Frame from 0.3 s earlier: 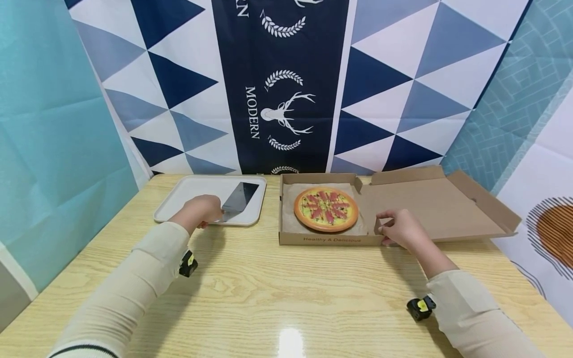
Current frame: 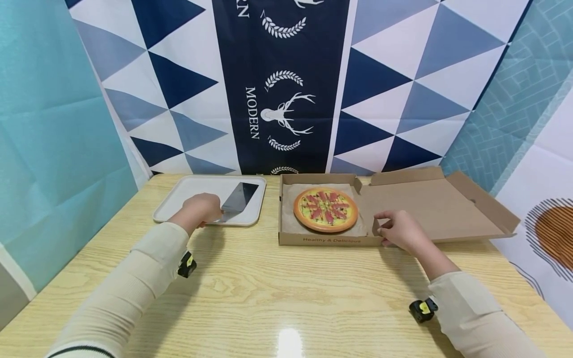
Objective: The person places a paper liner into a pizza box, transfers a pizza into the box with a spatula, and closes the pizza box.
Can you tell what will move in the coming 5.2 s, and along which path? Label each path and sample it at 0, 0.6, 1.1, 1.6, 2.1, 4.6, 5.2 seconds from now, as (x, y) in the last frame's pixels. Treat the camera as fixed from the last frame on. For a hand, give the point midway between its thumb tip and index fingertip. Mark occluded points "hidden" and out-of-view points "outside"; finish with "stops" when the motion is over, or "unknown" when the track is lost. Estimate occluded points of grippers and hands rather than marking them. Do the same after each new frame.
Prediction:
left hand: (228, 218) (226, 212) (258, 203) (280, 201) (286, 198) (292, 198) (292, 200)
right hand: (387, 226) (389, 225) (400, 221) (425, 216) (453, 220) (483, 213) (476, 207)

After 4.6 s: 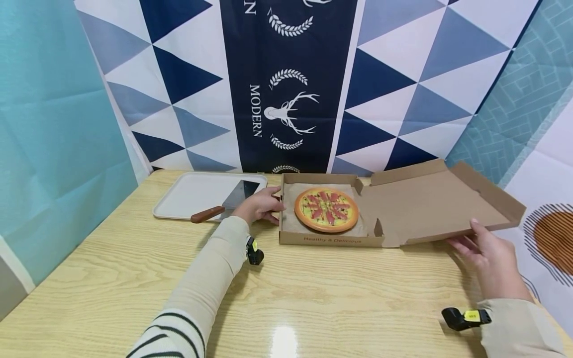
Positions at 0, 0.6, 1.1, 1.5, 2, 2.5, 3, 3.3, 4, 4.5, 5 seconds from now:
left hand: (293, 197) (293, 199) (295, 202) (293, 204) (295, 208) (290, 201) (288, 185) (289, 184) (289, 189) (289, 194) (288, 199)
right hand: (483, 217) (477, 210) (470, 203) (468, 199) (468, 197) (469, 196) (471, 196) (474, 197) (467, 196) (469, 196) (465, 192)

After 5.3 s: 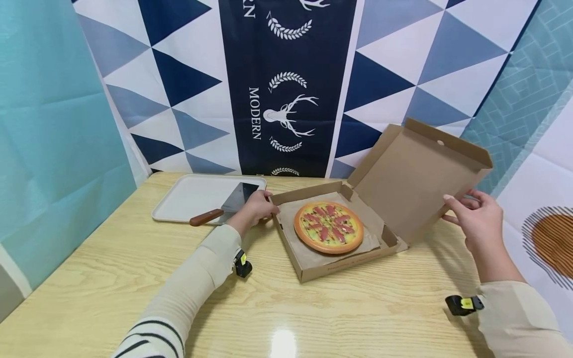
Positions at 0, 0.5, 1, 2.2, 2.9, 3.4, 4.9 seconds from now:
cardboard pizza box: (376, 207) (374, 208) (373, 208) (369, 207) (365, 206) (363, 206) (360, 205)
left hand: (286, 204) (284, 207) (283, 208) (282, 214) (282, 217) (283, 219) (290, 206)
right hand: (462, 192) (460, 190) (456, 189) (449, 184) (443, 180) (442, 177) (438, 177)

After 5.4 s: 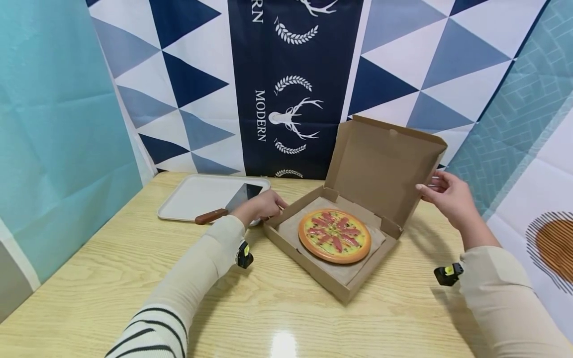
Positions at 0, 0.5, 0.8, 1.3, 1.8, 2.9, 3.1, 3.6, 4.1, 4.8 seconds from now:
cardboard pizza box: (361, 207) (359, 207) (357, 208) (351, 208) (347, 208) (337, 207) stops
left hand: (293, 213) (293, 215) (292, 218) (291, 223) (289, 228) (286, 233) (288, 235) (289, 236) (291, 236) (300, 193)
right hand: (434, 178) (429, 174) (424, 173) (416, 171) (408, 169) (392, 165) (391, 164) (387, 163) (385, 163) (385, 168)

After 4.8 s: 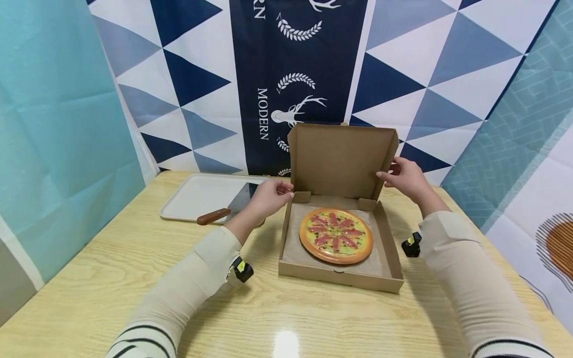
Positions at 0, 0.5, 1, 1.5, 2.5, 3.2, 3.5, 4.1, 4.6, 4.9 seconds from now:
left hand: (303, 192) (297, 166) (303, 153) (302, 152) (305, 143) (307, 147) (306, 150) (306, 157) (308, 159) (313, 151)
right hand: (390, 167) (390, 168) (395, 168) (398, 161) (401, 156) (402, 164) (404, 169) (404, 177) (406, 178) (404, 163)

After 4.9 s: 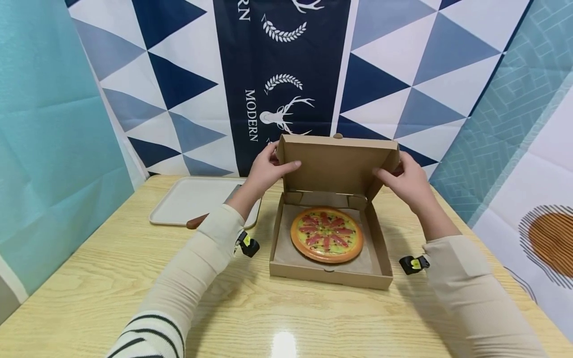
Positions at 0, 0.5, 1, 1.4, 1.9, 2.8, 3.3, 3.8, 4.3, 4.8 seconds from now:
left hand: (302, 151) (296, 143) (297, 148) (296, 150) (295, 153) (294, 162) (292, 170) (292, 171) (292, 163) (293, 169)
right hand: (391, 161) (398, 150) (396, 158) (394, 157) (394, 158) (391, 167) (387, 173) (387, 175) (390, 164) (389, 173)

